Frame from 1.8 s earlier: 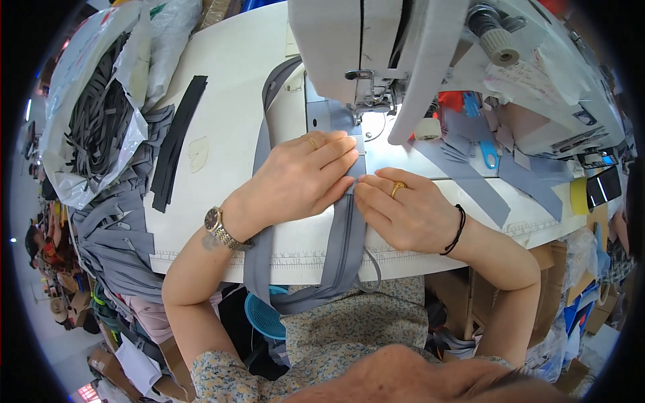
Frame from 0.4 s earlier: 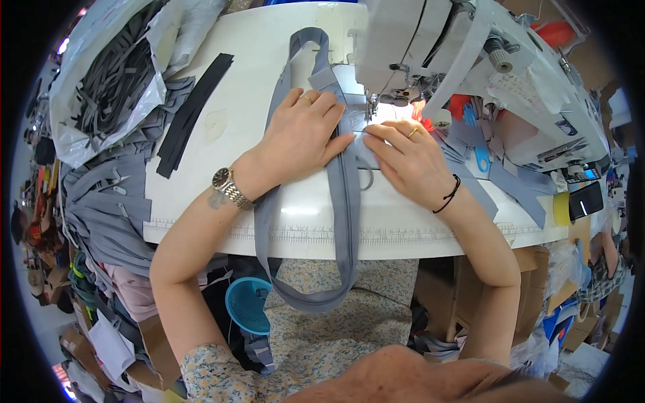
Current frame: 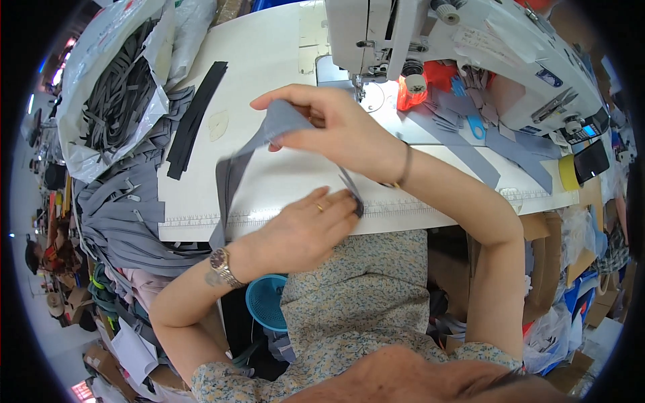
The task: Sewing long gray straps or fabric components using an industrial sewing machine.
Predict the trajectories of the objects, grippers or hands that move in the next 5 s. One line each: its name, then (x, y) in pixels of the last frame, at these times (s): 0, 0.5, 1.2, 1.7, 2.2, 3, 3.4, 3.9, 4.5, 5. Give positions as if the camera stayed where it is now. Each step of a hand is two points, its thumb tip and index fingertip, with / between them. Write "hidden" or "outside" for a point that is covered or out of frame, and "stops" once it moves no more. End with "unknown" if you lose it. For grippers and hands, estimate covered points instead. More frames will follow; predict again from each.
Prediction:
gray zipper strap loop: (277, 121) (362, 175) (361, 145) (364, 147) (355, 136) (355, 137) (352, 124) (345, 119) (291, 86) (272, 141)
left hand: (322, 239)/(347, 213) (341, 166)/(350, 140) (347, 135)/(350, 105) (348, 145)/(353, 122) (347, 127)/(349, 109) (344, 143)/(355, 129) (340, 126)/(348, 107) (333, 121)/(343, 96) (310, 108)/(320, 100) (316, 102)/(316, 83)
right hand: (284, 152)/(268, 117) (375, 303)/(357, 297) (373, 159)/(370, 144) (368, 179)/(368, 137) (374, 224)/(355, 212) (375, 180)/(363, 166) (372, 156)/(361, 141) (369, 153)/(354, 139) (363, 155)/(354, 132) (369, 156)/(359, 139)

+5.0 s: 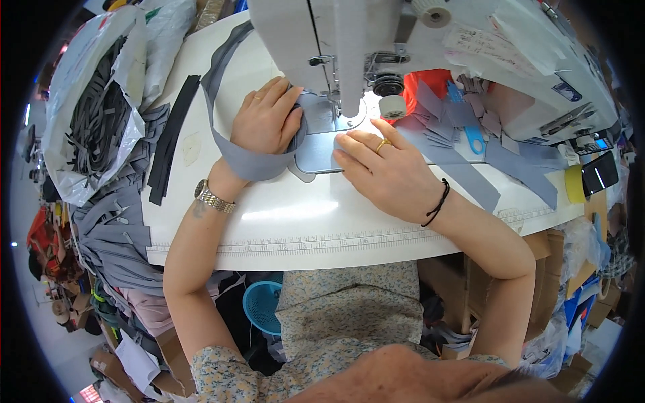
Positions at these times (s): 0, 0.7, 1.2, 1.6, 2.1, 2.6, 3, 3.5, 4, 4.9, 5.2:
gray zipper strap loop: (247, 163) (240, 44) (212, 118) (229, 114) stops
short gray fabric strip: (459, 171) (459, 171) (459, 171) (417, 162) (329, 193) (265, 204) stops
small gray fabric tab: hidden hidden hidden hidden hidden (417, 112) (416, 110) (409, 120) (409, 125) (401, 125) (380, 192)
left hand: (296, 112)/(296, 91) (266, 25)/(263, 15) (221, 90)/(222, 79) (257, 142)/(244, 145) (301, 229)/(300, 181) (387, 186)/(396, 155) (409, 140)/(400, 119) (405, 137)/(378, 130) (405, 128)/(375, 128) (397, 148)/(392, 142) (375, 195)/(373, 189)
right hand: (354, 172)/(342, 154) (352, 175)/(341, 157) (396, 214)/(386, 192) (461, 195)/(461, 186) (422, 146)/(427, 137) (438, 120)/(439, 119) (434, 125)/(435, 121) (427, 128)/(431, 129) (423, 132)/(430, 133) (420, 142)/(419, 126) (388, 182)/(376, 161)

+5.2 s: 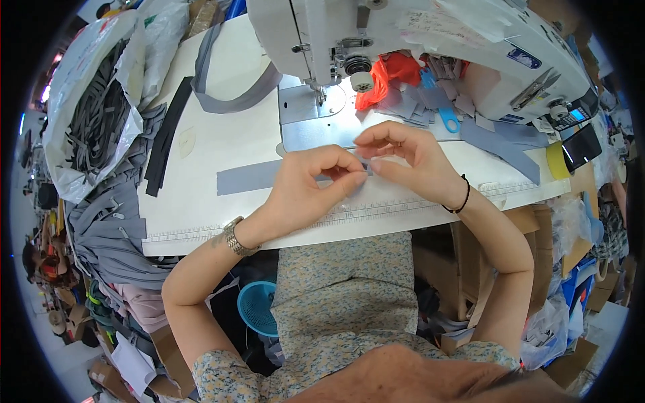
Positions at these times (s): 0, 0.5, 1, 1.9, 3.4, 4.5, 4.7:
short gray fabric strip: (264, 176) (264, 176) (297, 129) (242, 134) (218, 138) stops
small gray fabric tab: (363, 171) (359, 206) (318, 121) (324, 118) (316, 120) hidden hidden
long gray zipper strap: hidden hidden hidden hidden (188, 213) (186, 175) (176, 182)
left hand: (358, 173)/(356, 169) (327, 190)/(348, 181) (290, 122)/(291, 115) (306, 140)/(312, 120) (290, 251)/(305, 232) (300, 141)/(311, 123) (304, 131)/(299, 111)
right hand: (369, 161)/(358, 143) (356, 184)/(345, 177) (328, 155)/(317, 132) (339, 146)/(328, 132) (353, 135)/(337, 126) (353, 136)/(337, 125) (356, 139)/(341, 128)

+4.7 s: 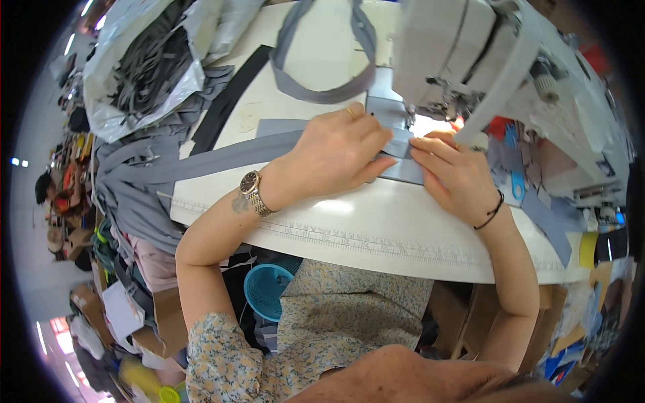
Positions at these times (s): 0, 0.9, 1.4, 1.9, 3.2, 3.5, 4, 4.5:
long gray zipper strap: (227, 158) (251, 153) (223, 162) (227, 159) (234, 149) (248, 142) (229, 142) (217, 129)
black fabric strip: hidden (254, 61) (292, 138) (300, 137) (312, 116) (320, 109) (321, 102) (335, 105)
left hand: (379, 148)/(381, 126) (246, 61)/(245, 66) (367, 151)/(387, 135) (373, 159)/(396, 141) (373, 145)/(400, 137) (374, 136)/(401, 127) (375, 129)/(385, 114) (202, 149)/(202, 148)
right hand: (425, 171)/(415, 156) (426, 167)/(416, 154) (422, 170)/(413, 157) (424, 171)/(414, 157) (431, 160)/(417, 137) (428, 158)/(415, 136) (434, 152)/(422, 135) (417, 164)/(404, 145)

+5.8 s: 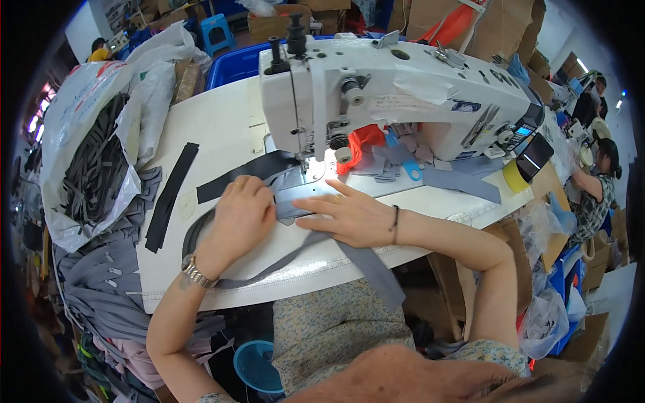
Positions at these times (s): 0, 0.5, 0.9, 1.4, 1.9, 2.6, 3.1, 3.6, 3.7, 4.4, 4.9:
long gray zipper strap: (192, 242) (151, 237) (149, 235) (150, 229) (152, 233) (155, 233) (151, 244) (153, 229) (156, 235) (152, 242) (149, 246)
thin gray ribbon: hidden hidden hidden hidden hidden hidden hidden hidden hidden (159, 256) (207, 250)
left hand: (273, 209)/(265, 203) (219, 230)/(215, 222) (287, 218)/(271, 220) (292, 214)/(300, 197) (288, 205)/(292, 189) (292, 205)/(301, 187) (297, 203)/(302, 187) (131, 227)/(130, 229) (112, 220)/(112, 223) (227, 207)/(213, 220) (203, 253)/(200, 246)
right hand: (328, 236)/(298, 225) (322, 229)/(301, 219) (322, 242)/(306, 219) (327, 217)/(326, 206) (324, 209)/(320, 195) (327, 208)/(322, 198) (339, 192)/(326, 189) (346, 186)/(333, 183) (346, 187)/(334, 183) (342, 188)/(328, 185) (339, 193)/(325, 190)

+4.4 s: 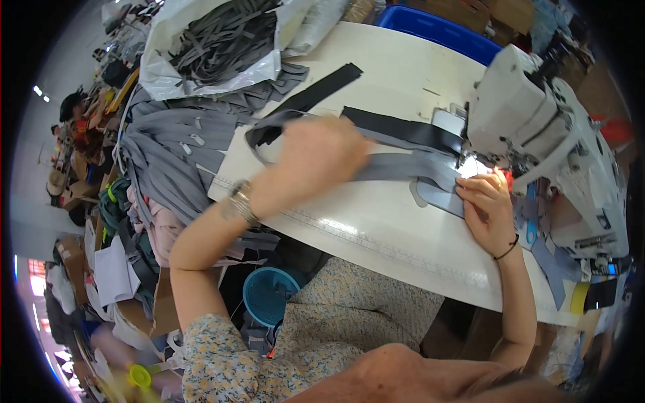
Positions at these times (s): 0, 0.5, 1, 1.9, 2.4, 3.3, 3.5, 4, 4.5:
long gray zipper strap: (254, 135) (252, 137) (250, 137) (259, 140) (268, 137) stops
thin gray ribbon: (260, 153) (318, 177) (261, 133) (454, 200) (449, 199) (440, 196) (443, 196) (443, 195) hidden
left hand: (365, 149)/(341, 152) (311, 176)/(313, 169) (276, 156)/(285, 146) (422, 217)/(424, 211) (428, 191)/(429, 186) (430, 193)/(434, 188) (431, 192)/(431, 188) (432, 194)/(425, 186) (421, 177)/(431, 172)
right hand: (469, 201)/(460, 190) (463, 203)/(454, 192) (466, 198)/(457, 188) (453, 206)/(451, 189) (451, 205)/(448, 190) stops

